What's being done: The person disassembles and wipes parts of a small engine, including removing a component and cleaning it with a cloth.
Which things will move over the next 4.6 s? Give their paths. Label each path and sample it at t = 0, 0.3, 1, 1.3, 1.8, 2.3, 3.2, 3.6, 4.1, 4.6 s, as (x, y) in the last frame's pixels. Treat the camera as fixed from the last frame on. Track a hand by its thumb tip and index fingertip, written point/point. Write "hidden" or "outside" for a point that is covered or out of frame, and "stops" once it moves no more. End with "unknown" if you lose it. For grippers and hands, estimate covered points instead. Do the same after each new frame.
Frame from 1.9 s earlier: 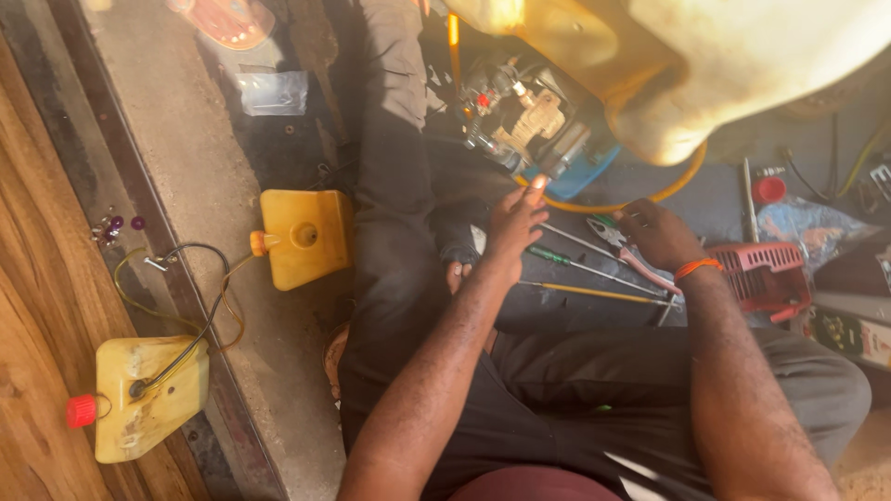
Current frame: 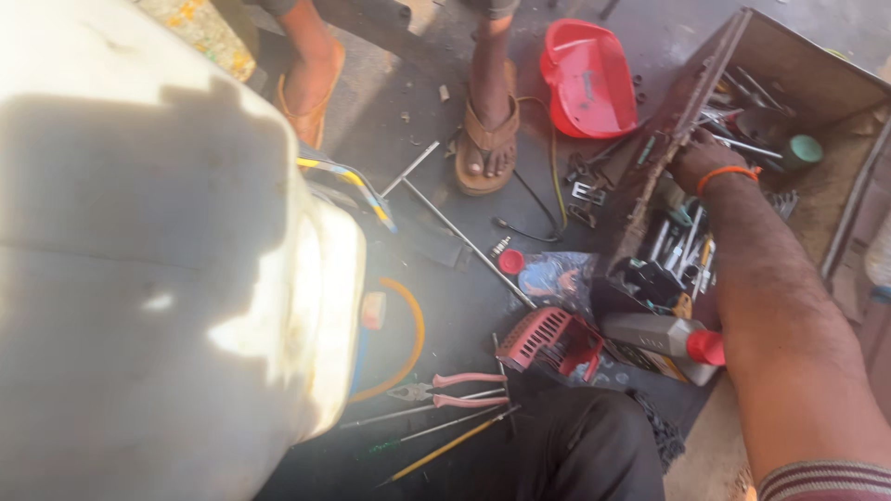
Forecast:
teal-handled screwdriver: hidden hidden hidden (382, 445) (366, 442) (351, 424) (360, 394) (338, 430) (346, 423) (351, 410)
right hand: (666, 159)/(666, 135) (667, 154)/(683, 126) (538, 333)/(537, 310) (395, 456)/(397, 432) (379, 452)/(382, 428) (365, 433)/(361, 410) (374, 399)/(374, 385) (344, 448)/(361, 393) (350, 417)/(361, 387) (351, 415)/(370, 381)

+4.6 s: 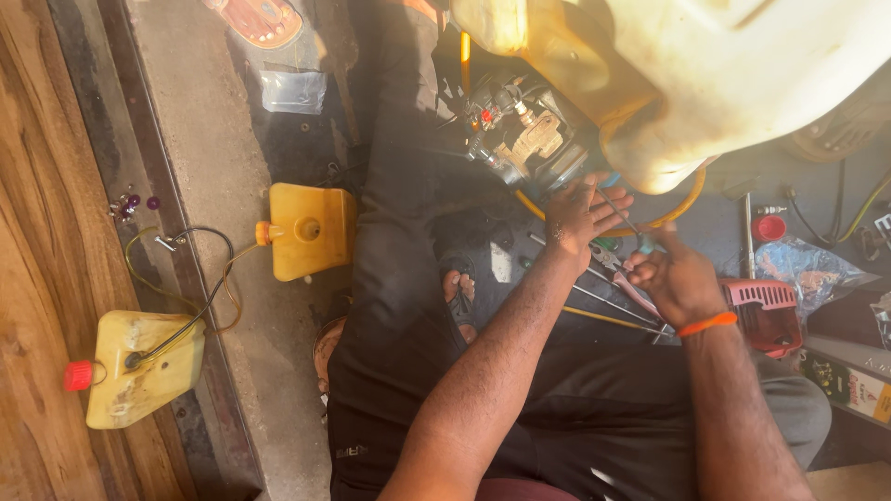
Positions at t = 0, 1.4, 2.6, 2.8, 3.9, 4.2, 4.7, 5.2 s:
right hand: (666, 224)/(652, 224) (656, 230)/(669, 221) (659, 225)/(656, 227) (661, 233)/(675, 215) (655, 224)/(646, 227) (651, 233)/(674, 208) (655, 241)/(671, 230) (655, 244)/(668, 224)

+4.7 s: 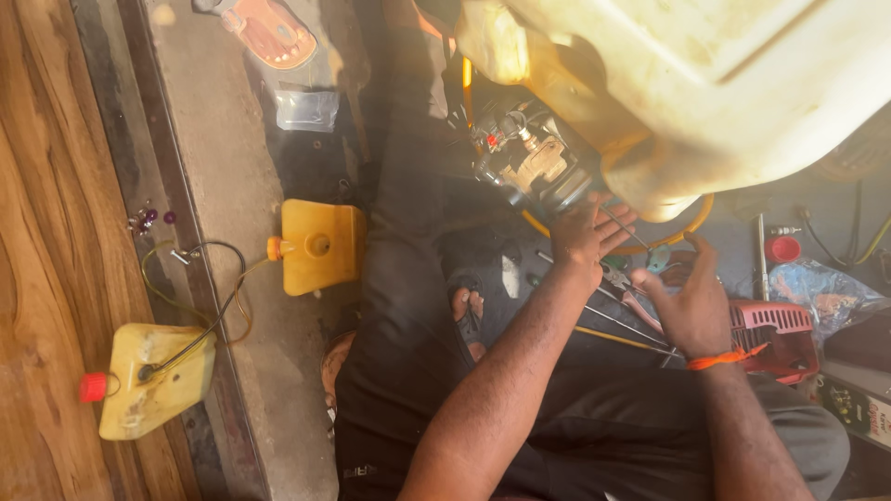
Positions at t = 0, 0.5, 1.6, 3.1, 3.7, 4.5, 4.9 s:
teal-handled screwdriver: (642, 244) (638, 245) (626, 279) (627, 274) stops
left hand: (593, 187)/(613, 189) (590, 192)/(608, 194) (588, 230)/(596, 220) (592, 229)/(598, 232) (589, 226)/(598, 227) stops
right hand: (659, 258)/(676, 245) (659, 260)/(673, 240) (631, 299)/(641, 292) (647, 291)/(657, 274) (648, 307)/(691, 269) (643, 305)/(678, 269) (645, 303)/(681, 273)

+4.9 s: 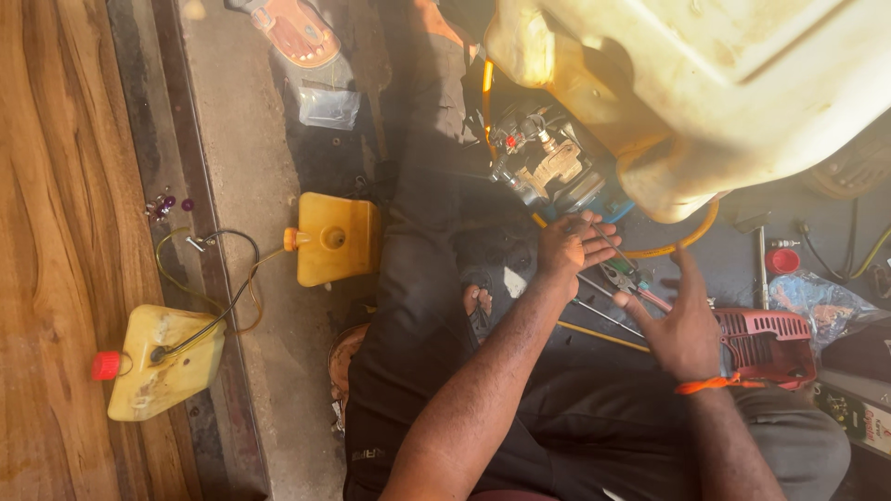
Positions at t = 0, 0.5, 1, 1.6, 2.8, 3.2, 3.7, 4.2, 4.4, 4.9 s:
right hand: (643, 286)/(676, 261) (644, 278)/(668, 262) (648, 262)/(639, 259) (638, 290)/(671, 258) (634, 288)/(667, 259) (645, 279)/(673, 255) (641, 272)/(657, 263) (653, 260)/(641, 262) (635, 292)/(672, 266) (616, 298)/(661, 264)

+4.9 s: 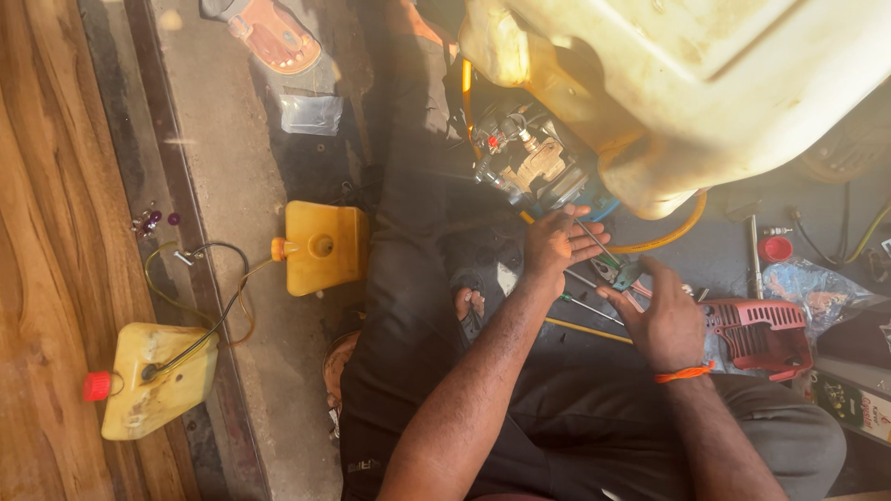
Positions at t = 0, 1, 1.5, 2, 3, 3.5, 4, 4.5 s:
teal-handled screwdriver: (613, 257) (597, 250) (618, 254) (629, 236) (634, 246) (636, 253) (629, 251) (631, 247)
left hand: (570, 208)/(586, 212) (567, 208)/(582, 212) (582, 211)/(591, 209) (596, 199)/(609, 198) (592, 202)/(606, 203) (587, 203)/(602, 203) (589, 205)/(604, 209) (588, 199)/(605, 200)
right hand: (607, 294)/(651, 258) (597, 252)/(602, 261) (605, 256)/(611, 255) (623, 242)/(632, 242) (650, 254)/(659, 265) (658, 260)/(669, 250) (642, 265)/(645, 270) (639, 260)/(647, 256)

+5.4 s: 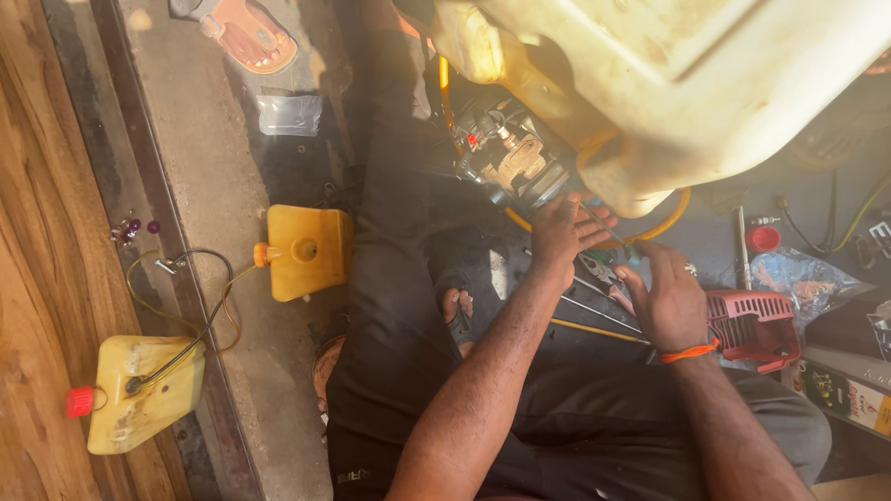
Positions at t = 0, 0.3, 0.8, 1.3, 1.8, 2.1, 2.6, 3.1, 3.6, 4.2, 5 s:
teal-handled screwdriver: (621, 242) (621, 245) (621, 243) (621, 247) (626, 246) (621, 240) (621, 238) (618, 245) (615, 241) (610, 236) (599, 222)
right hand: (630, 271)/(661, 247) (638, 239)/(627, 252) (645, 238)/(635, 266) (644, 244)/(637, 264) (646, 236)/(637, 261) (625, 263)/(657, 242) (662, 230)/(631, 239) (617, 255)/(635, 251) (603, 257)/(626, 226) (611, 241)/(607, 250) (609, 235)/(606, 230)

